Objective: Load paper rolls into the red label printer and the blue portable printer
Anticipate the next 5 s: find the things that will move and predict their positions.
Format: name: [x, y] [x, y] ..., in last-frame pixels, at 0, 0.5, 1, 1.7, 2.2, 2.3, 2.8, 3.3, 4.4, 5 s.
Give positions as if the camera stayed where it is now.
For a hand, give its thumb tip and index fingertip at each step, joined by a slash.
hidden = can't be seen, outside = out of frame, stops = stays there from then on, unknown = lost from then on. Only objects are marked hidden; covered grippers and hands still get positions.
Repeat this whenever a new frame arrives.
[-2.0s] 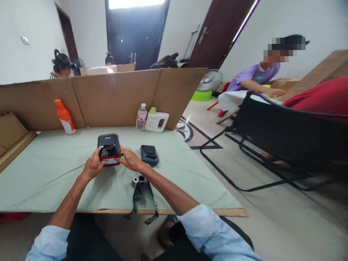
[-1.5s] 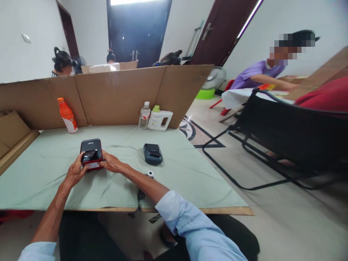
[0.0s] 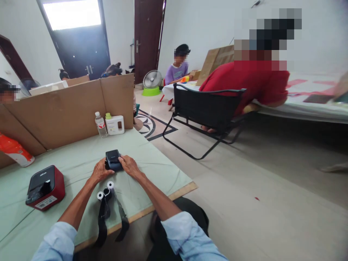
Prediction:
blue portable printer: [113, 160] [103, 164] [92, 173] [91, 174] [92, 174] [92, 174] [92, 174] stops
left hand: [113, 172]/[110, 159] [102, 176]/[97, 162] [92, 187]/[87, 172] [91, 185]/[86, 171] [64, 180]/[63, 168] [75, 176]/[78, 167] [88, 179]/[87, 170] [88, 175]/[89, 173] [86, 179]/[88, 173] [89, 177]/[89, 172]
right hand: [119, 158]/[118, 160] [110, 163]/[110, 167] [100, 173]/[100, 177] [101, 174]/[97, 172] [101, 172]/[96, 170] [101, 173]/[96, 170] [101, 174]/[96, 171] [101, 176]/[96, 170] [96, 175]/[92, 172] [91, 173]/[89, 175]

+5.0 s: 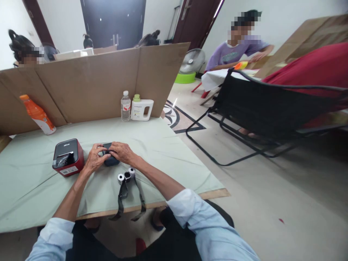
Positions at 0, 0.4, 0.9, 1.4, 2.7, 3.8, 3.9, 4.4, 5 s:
left hand: [108, 155]/[108, 150] [110, 165]/[106, 145] [109, 164]/[105, 149] [109, 164]/[105, 152] [102, 151]/[102, 151] stops
right hand: [110, 152]/[108, 152] [112, 157]/[109, 158] [113, 157]/[109, 158] [114, 157]/[110, 157] [115, 159]/[114, 146] stops

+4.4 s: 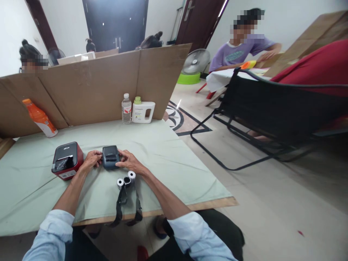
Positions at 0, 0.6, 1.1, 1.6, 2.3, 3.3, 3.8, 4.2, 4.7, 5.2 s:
left hand: [104, 156]/[102, 155] [104, 157]/[102, 155] [104, 157]/[104, 150] [108, 151]/[110, 151] [106, 149]/[105, 146] [104, 148]/[104, 148] [101, 151]/[107, 146] [106, 153]/[109, 147] [106, 149]/[109, 148] [109, 155]/[108, 144]
right hand: [116, 165]/[115, 149] [116, 165]/[115, 151] [116, 163]/[115, 149] [114, 158]/[113, 148] [115, 157]/[110, 149] [112, 156]/[109, 151] [113, 154]/[110, 149] [114, 153]/[110, 146] [113, 150]/[107, 148] [113, 144]/[108, 145]

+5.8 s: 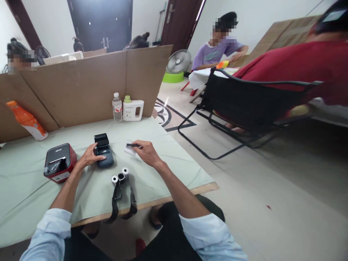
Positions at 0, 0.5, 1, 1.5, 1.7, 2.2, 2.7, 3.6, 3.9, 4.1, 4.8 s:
small white paper roll with short tail: [131, 149] [137, 158] [135, 170] [133, 174] [134, 174] [129, 176] [131, 176] [130, 174] [129, 175] stops
thin dark paper roll with wide core: [121, 177] [121, 177] [121, 177] [121, 177] [121, 177] [121, 177] [121, 176] [118, 176] [114, 176] [111, 171] [105, 146]
white paper roll with long dark tail: [115, 179] [115, 179] [115, 179] [115, 178] [116, 179] [102, 178] hidden hidden hidden [100, 179] [100, 179]
left hand: [105, 157]/[99, 143] [111, 167]/[112, 159] [132, 172]/[131, 160] [118, 182]/[123, 164] [118, 186]/[122, 171] [100, 183]/[112, 173] [120, 178]/[124, 172] [114, 173]/[120, 173] [110, 173]/[115, 173] [105, 169]/[109, 168] [100, 146]/[103, 143]
right hand: [134, 147]/[129, 147] [140, 156]/[138, 158] [139, 172]/[135, 168] [136, 182]/[136, 171] [133, 181]/[131, 169] [129, 182]/[125, 172] [129, 184]/[128, 170] [127, 177]/[123, 169] [126, 179]/[123, 171] [127, 172]/[126, 162] [111, 148]/[106, 149]

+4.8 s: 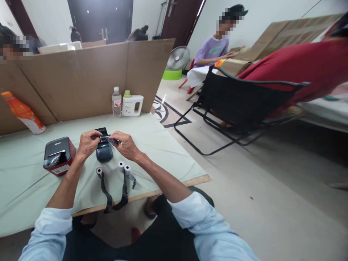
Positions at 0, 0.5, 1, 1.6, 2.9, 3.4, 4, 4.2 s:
thin dark paper roll with wide core: [104, 139] [101, 145] [102, 145] [103, 141] [102, 142] [101, 146] stops
left hand: [99, 139]/[103, 136] [96, 143]/[101, 141] [97, 144]/[102, 142] [96, 142]/[102, 141] [98, 147]/[101, 146] [97, 147]/[102, 142] [97, 147]/[103, 144] [101, 146]/[104, 144]
right hand: [111, 141]/[106, 143] [109, 146]/[103, 147] [110, 146]/[105, 147] [110, 142]/[104, 141] [109, 142]/[102, 140] [108, 149]/[102, 149] [107, 151]/[103, 151] [105, 153]/[102, 152]

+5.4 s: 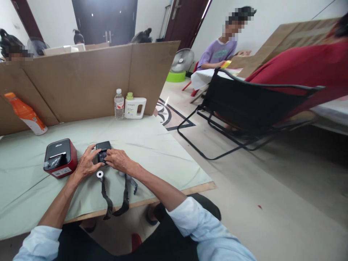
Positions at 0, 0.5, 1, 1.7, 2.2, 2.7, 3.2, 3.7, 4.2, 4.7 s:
blue portable printer: [103, 153] [104, 153] [104, 153] [104, 153] [104, 152] [104, 151] [119, 142] [134, 145] [135, 146] [133, 151]
left hand: [102, 162]/[102, 150] [103, 164]/[101, 150] [103, 163]/[101, 150] [102, 164]/[100, 149] [102, 163]/[101, 149] [102, 163]/[101, 148] [116, 154]/[116, 137] [128, 156]/[131, 137] [127, 154]/[128, 136] [54, 148]/[44, 136]
right hand: [105, 162]/[106, 163] [110, 160]/[107, 149] [110, 159]/[107, 148] [110, 160]/[107, 147] [109, 159]/[106, 147] [110, 160]/[109, 145] [123, 146]/[123, 134] [136, 143]/[136, 137] [138, 140]/[140, 137] [126, 139]/[126, 128]

